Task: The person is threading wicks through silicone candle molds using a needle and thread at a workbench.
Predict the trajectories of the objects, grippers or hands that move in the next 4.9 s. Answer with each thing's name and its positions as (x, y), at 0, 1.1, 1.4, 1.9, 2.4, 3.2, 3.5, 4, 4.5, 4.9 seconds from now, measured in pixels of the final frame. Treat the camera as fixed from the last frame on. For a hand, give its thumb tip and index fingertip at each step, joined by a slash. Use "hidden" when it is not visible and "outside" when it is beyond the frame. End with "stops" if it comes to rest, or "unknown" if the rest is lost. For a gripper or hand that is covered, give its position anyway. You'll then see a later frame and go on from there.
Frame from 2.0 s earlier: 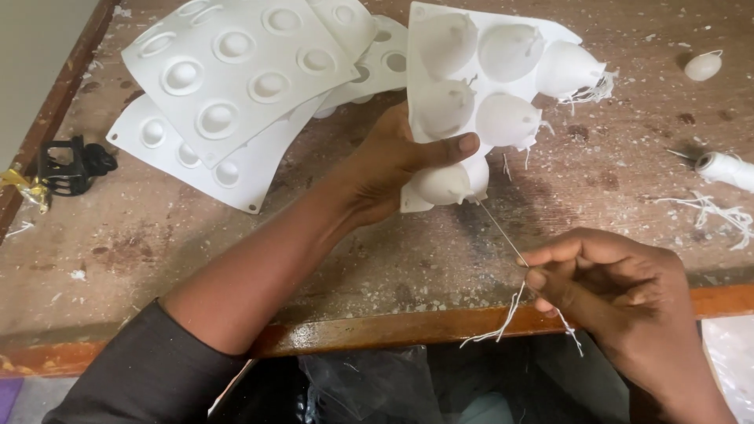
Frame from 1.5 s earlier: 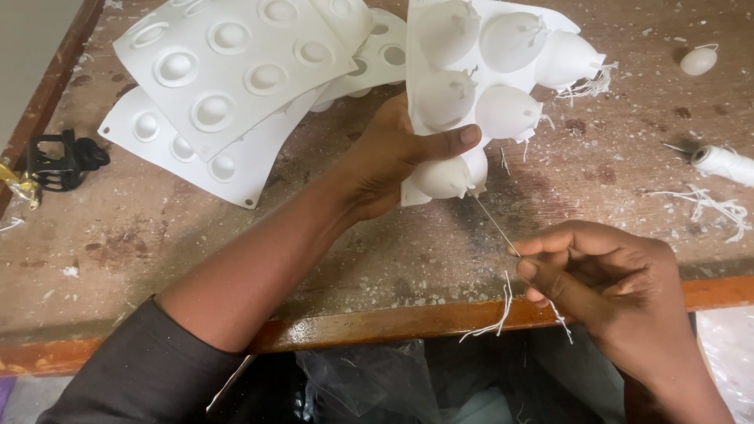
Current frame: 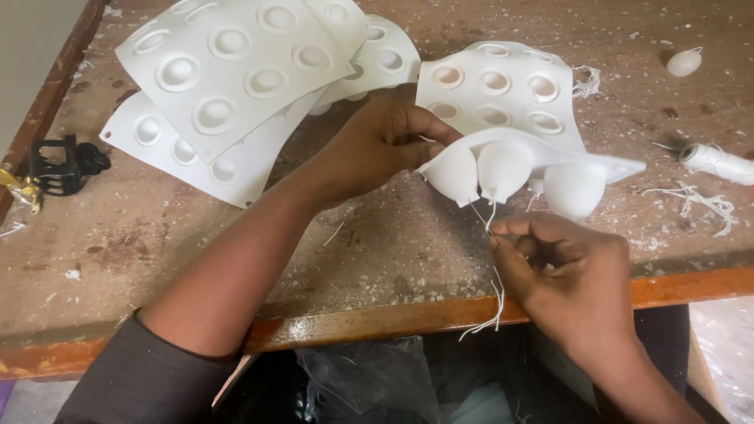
white silicone candle mold: (507, 124) (509, 132) (506, 135) (503, 139) (501, 141) (493, 136) stops
long metal needle: (481, 218) (471, 226) (456, 173) (448, 180) (446, 178) (456, 186) (475, 206) (472, 232) (455, 222) (450, 195)
white wick string: (495, 277) (481, 236) (456, 243) (451, 244) (448, 241) (442, 235) stops
white wick string: hidden hidden hidden hidden hidden hidden hidden hidden (503, 244) (488, 226)
small bunch of cut wicks: (492, 318) (497, 318) (494, 312) (488, 330) (491, 334) (492, 311) (496, 292) (508, 260) (537, 255) (669, 194)
left hand: (444, 141)/(460, 140) (444, 165)/(444, 168) (453, 173)/(450, 168) (448, 164)/(445, 161) (437, 155)/(439, 157) (467, 137)/(469, 140) (494, 214)/(489, 218) (492, 275)/(485, 258) (472, 241)/(462, 245) (473, 204)/(468, 206)
right hand: (502, 246)/(496, 232) (472, 245)/(504, 239) (494, 256)/(492, 237) (455, 256)/(471, 241) (456, 254)/(460, 247) (517, 320)/(489, 295) (533, 283)/(518, 272) (534, 251)/(527, 242) (581, 253)/(567, 247) (647, 192)/(661, 160)

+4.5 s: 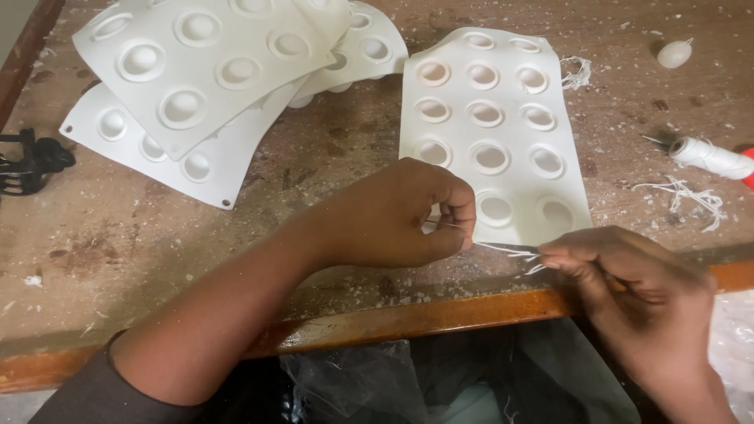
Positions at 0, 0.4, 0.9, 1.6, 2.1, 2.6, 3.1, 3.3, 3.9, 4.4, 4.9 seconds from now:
long metal needle: (445, 224) (440, 195) (456, 206) (456, 203) (453, 200) (463, 188) (481, 181) (484, 184) (484, 155) (475, 196) (481, 207)
white wick string: (495, 247) (479, 227) (480, 227) (490, 209) (489, 210) (499, 197) (496, 203) (498, 205) (505, 212) hidden hidden
small bunch of cut wicks: (530, 259) (671, 196) stops
left hand: (463, 244)/(452, 247) (464, 204)/(459, 206) (480, 215)/(477, 207) (472, 222)/(473, 210) (473, 218)/(470, 214) (481, 201)/(484, 205) (472, 195)/(495, 196) (470, 201)/(481, 212) (461, 148)/(460, 133) (481, 191)/(481, 187) (490, 208)/(487, 202)
right hand: (573, 255)/(559, 248) (641, 192)/(656, 159) (512, 217)/(505, 206) (516, 217)/(513, 207) (514, 214)/(506, 200) (518, 199)/(517, 190) (513, 174)/(509, 163) (508, 174)/(504, 162) (522, 168)/(501, 173) (523, 181)/(520, 172) (522, 176)/(513, 172)

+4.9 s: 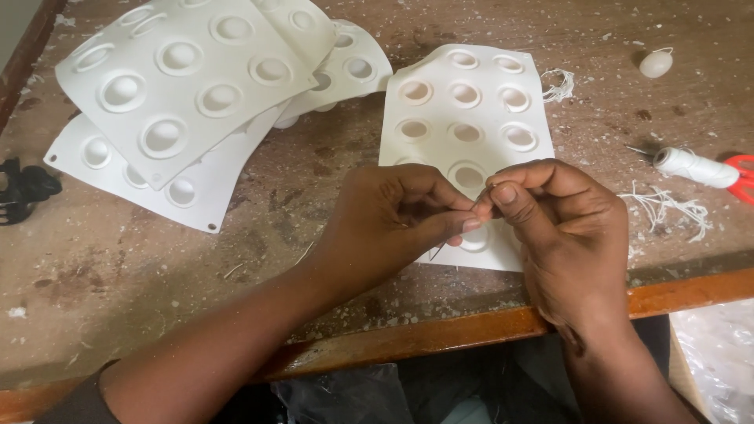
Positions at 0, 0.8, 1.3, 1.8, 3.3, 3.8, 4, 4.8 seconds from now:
long metal needle: (464, 220) (465, 221) (464, 222) (463, 234) (463, 240) (468, 242) (466, 248) (581, 131)
white wick string: hidden hidden (489, 192) (481, 186) hidden (475, 201) (474, 169) hidden
left hand: (473, 221)/(470, 215) (471, 222)/(470, 218) (474, 224)/(473, 217) (472, 207)/(479, 188) (463, 204)/(473, 194) (465, 205)/(465, 209) (463, 203)/(464, 206) (373, 181)/(402, 167)
right hand: (503, 188)/(494, 184) (501, 192)/(491, 187) (499, 194)/(490, 188) (482, 203)/(471, 203) (473, 208)/(466, 214) (487, 192)/(489, 192) (483, 179)/(487, 167) (529, 206)/(535, 191)

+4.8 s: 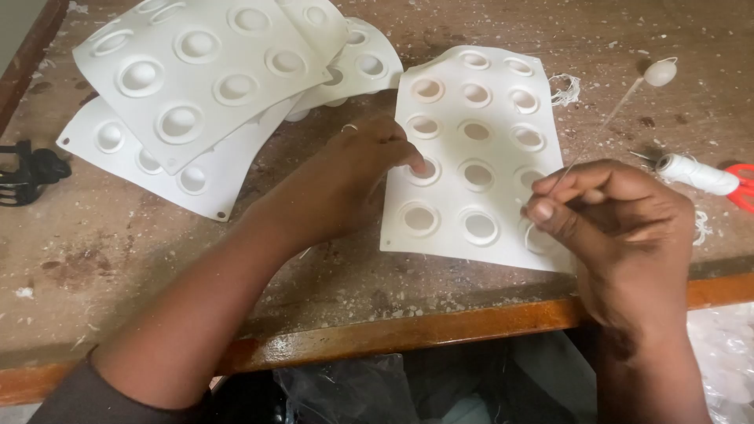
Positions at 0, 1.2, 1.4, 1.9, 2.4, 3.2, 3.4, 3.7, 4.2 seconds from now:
white silicone candle mold: (476, 153) (508, 128) (510, 129) (514, 138) (522, 147) (510, 165) (502, 162) (505, 159) (493, 168)
long metal needle: (595, 135) (451, 234) (451, 232) (466, 231) (468, 214) (471, 175) (470, 186) (457, 196) (513, 171)
white wick string: hidden hidden hidden (469, 209) (502, 231) hidden hidden hidden hidden
white wick string: hidden (469, 323) (468, 321) (495, 296) (473, 260) hidden hidden hidden hidden
left hand: (385, 179)/(415, 167) (426, 143)/(438, 160) (426, 145)/(439, 159) (434, 153)/(446, 124) (455, 171)/(467, 149) (449, 191)/(458, 189) (445, 200)/(452, 206) (443, 207)/(441, 219) (425, 207)/(424, 215)
right hand: (541, 208)/(548, 193) (461, 286)/(451, 254) (461, 286)/(450, 253) (470, 258)/(460, 235) (470, 220)/(473, 209) (496, 354)/(483, 318) (506, 220)/(500, 191) (468, 201)/(467, 197) (547, 155)/(541, 159)

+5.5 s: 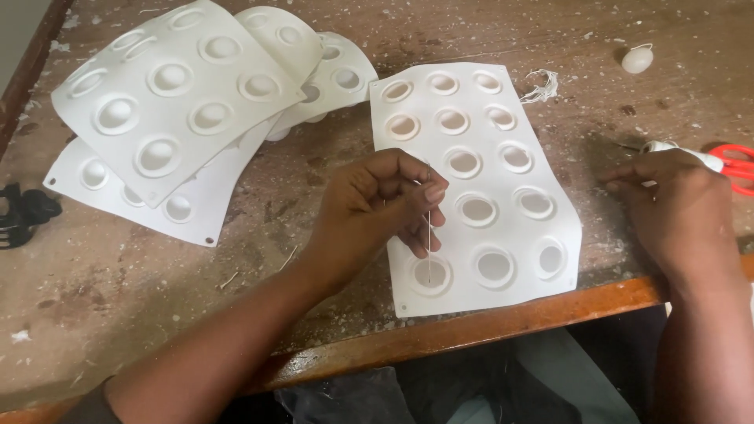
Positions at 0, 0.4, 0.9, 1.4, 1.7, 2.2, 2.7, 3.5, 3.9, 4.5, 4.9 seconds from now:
long metal needle: (429, 233) (429, 235) (449, 248) (444, 257) (430, 215) (438, 221) (443, 227) (447, 245) (450, 242) stops
white wick string: hidden hidden hidden (484, 239) (489, 200) (466, 193) (459, 199) (475, 228) (476, 231) (468, 204) (459, 203)
left hand: (433, 194)/(437, 194) (435, 197)/(439, 196) (458, 221)/(463, 220) (472, 228)/(472, 219) (440, 194)/(444, 193) (440, 198)/(443, 200) (446, 204)/(450, 210) (458, 220)/(461, 225) (461, 222)/(461, 231) (464, 225)/(460, 230) (448, 218)/(452, 199)
right hand: (615, 188)/(610, 175) (611, 186)/(613, 184) (542, 205)/(537, 191) (497, 225)/(504, 187) (544, 212)/(545, 193) (504, 203)/(504, 184) (476, 198)/(472, 194) (477, 196)/(467, 193) (476, 198)/(467, 199) (477, 202)/(465, 209) (468, 209)/(454, 213)

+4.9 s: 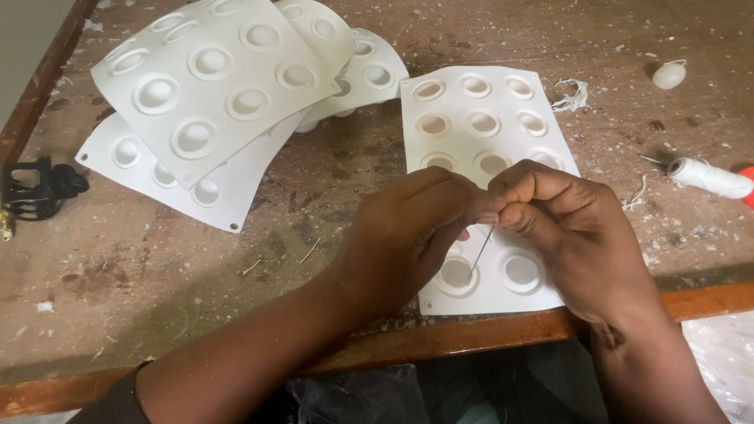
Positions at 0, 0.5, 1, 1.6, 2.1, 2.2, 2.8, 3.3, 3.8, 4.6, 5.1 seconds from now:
white silicone candle mold: (494, 180) (494, 180) (494, 180) (494, 180) (494, 180) (494, 180) (502, 196) (468, 211) (477, 205) (480, 203) (497, 197)
long metal needle: (484, 245) (471, 247) (473, 253) (474, 235) (598, 158) (627, 140) (490, 349) (492, 307) (495, 268) (493, 270) (485, 264)
white wick string: (491, 206) (479, 204) (471, 193) (461, 179) (488, 251) (493, 266) (525, 353) (516, 356) (507, 360) (511, 361) (520, 363)
bundle of white wick strings: hidden hidden hidden hidden hidden hidden hidden (578, 283) (591, 250) stops
left hand: (482, 219)/(489, 201) (464, 194)/(466, 191) (493, 216)/(490, 198) (473, 194)/(470, 200) (433, 173)/(438, 174) (401, 176)/(419, 160) (424, 181)/(436, 167) (462, 181)/(438, 195) (474, 171)/(437, 204) (472, 164)/(445, 204) (481, 182)/(450, 182)
right hand: (499, 212)/(484, 215) (487, 225)/(477, 223) (493, 218)/(484, 217) (503, 152)/(498, 168) (519, 190)/(523, 200) (558, 211)/(558, 209) (518, 332)/(506, 318) (657, 275)/(663, 283) (507, 322)/(495, 292) (504, 326)/(494, 298) (505, 313)/(491, 286)

